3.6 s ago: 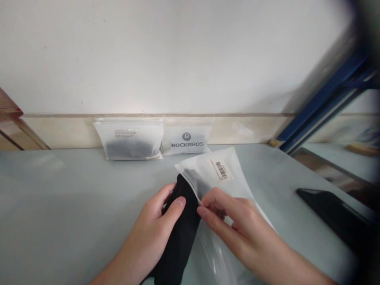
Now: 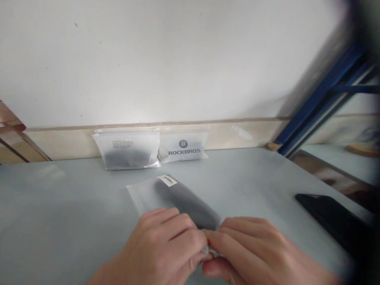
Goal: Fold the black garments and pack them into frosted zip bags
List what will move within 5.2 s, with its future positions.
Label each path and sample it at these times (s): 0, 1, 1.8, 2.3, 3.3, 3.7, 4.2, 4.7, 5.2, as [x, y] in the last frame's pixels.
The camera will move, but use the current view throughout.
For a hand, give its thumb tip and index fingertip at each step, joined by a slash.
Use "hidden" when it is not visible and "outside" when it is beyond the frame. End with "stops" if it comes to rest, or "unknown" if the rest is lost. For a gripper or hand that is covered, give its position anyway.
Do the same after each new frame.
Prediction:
frosted zip bag with logo and barcode: [172, 210] [186, 149] stops
left hand: [202, 241]/[197, 259] [158, 135]/[158, 133] [162, 201]/[155, 180] [166, 226]/[171, 198] [165, 225]/[174, 202] [165, 223]/[174, 202] unknown

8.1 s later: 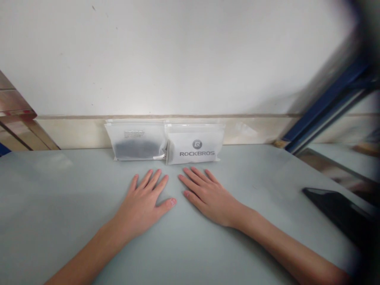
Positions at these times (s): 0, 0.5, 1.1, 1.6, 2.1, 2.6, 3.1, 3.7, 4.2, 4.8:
frosted zip bag with logo and barcode: [195, 144] [195, 144] [195, 144] [195, 144] [195, 144] [195, 144] [195, 144] [205, 172] [184, 171] [183, 206]

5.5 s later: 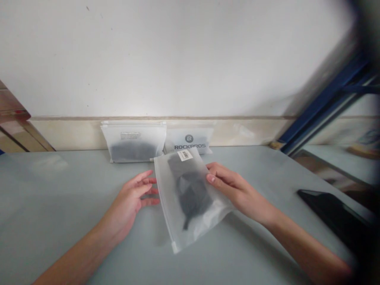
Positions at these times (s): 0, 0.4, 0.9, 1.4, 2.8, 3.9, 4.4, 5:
frosted zip bag with logo and barcode: [189, 196] [189, 182] [180, 193] [261, 161] [253, 181] stops
black garment: [190, 188] [189, 179] [170, 186] [158, 199] [169, 206] [157, 218] [176, 243] [169, 221]
left hand: [153, 182]/[159, 173] [168, 185]/[173, 187] [182, 201]/[181, 186] [163, 195]/[167, 187] [132, 185]/[145, 180] [107, 259]/[111, 250] unknown
right hand: [207, 174]/[215, 189] [224, 181]/[220, 187] [217, 188]/[213, 195] [288, 140]/[287, 154] [224, 219]/[220, 223] [239, 253]/[214, 238] [225, 196]/[200, 188] [188, 161]/[178, 159]

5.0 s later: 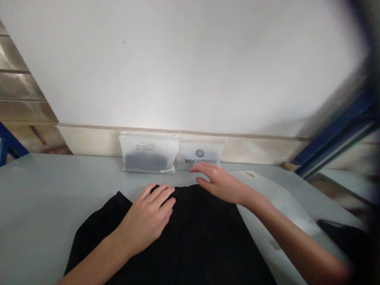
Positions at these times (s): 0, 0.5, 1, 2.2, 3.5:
black garment: [181, 241] [172, 247] stops
frosted zip bag with warning text: [149, 153] [148, 153] [181, 153] [211, 176] [215, 180]
black garment: [147, 162] [146, 161] [193, 160] [204, 194] [222, 195]
left hand: [170, 204]/[175, 197] [168, 203]/[168, 185] [129, 168]/[127, 155] [151, 96]/[147, 119] [202, 151]/[207, 160]
right hand: [200, 178]/[190, 174] [172, 141]/[173, 141] [209, 112]/[209, 117] [259, 127]/[249, 139] [239, 130]/[235, 142]

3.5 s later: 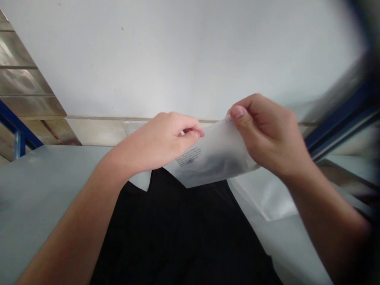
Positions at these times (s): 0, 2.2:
frosted zip bag with warning text: [211, 156] [288, 167]
black garment: [217, 168] [190, 140]
left hand: [199, 131]/[204, 139] [175, 107]/[201, 122]
right hand: [234, 108]/[231, 121] [278, 182]/[269, 168]

